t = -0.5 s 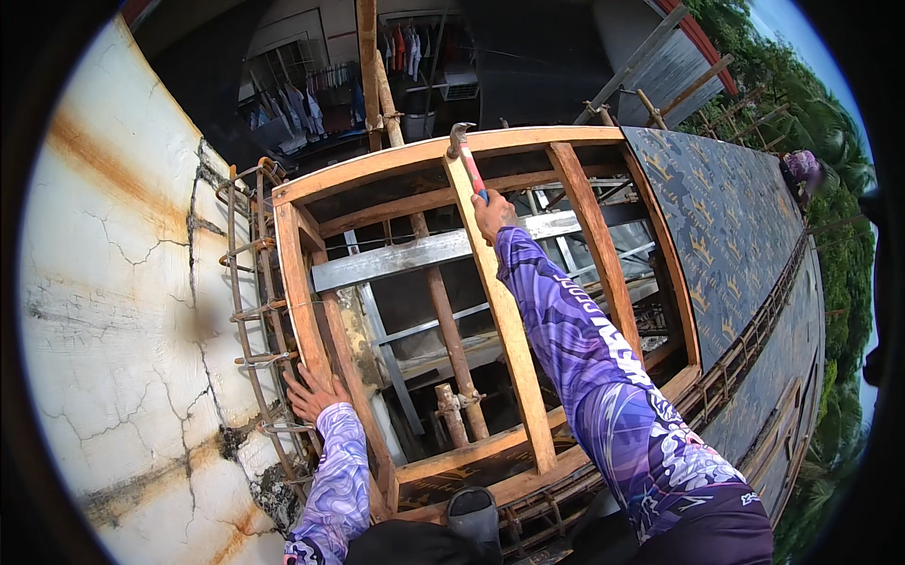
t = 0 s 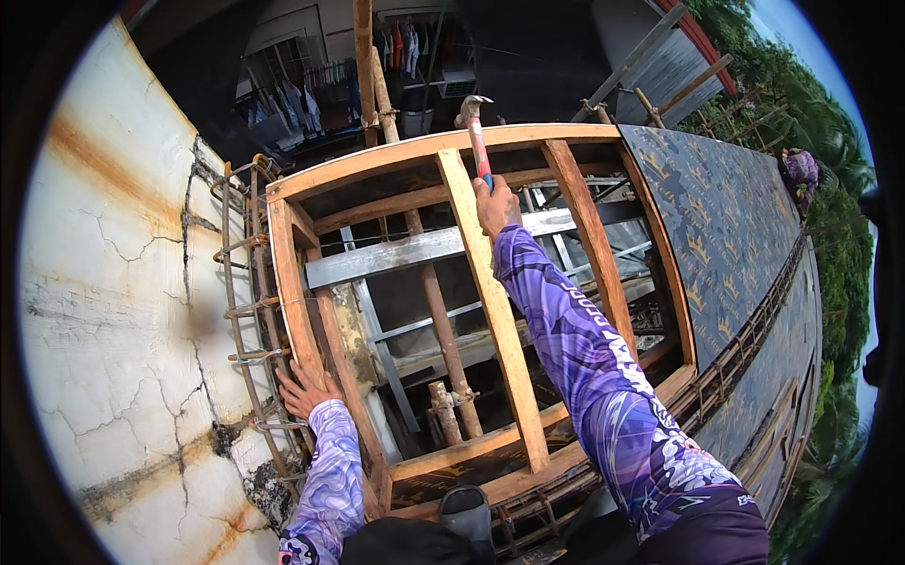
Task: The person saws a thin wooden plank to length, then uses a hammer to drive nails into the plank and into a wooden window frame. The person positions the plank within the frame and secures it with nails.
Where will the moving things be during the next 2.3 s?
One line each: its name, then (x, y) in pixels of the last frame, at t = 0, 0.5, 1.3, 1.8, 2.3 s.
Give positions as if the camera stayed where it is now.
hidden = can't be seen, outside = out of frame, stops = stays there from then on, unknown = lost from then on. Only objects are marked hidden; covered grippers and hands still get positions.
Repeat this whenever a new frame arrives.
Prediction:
claw hammer with red and blue handle: (478, 144) (473, 142) (470, 156) (476, 149) (462, 164)

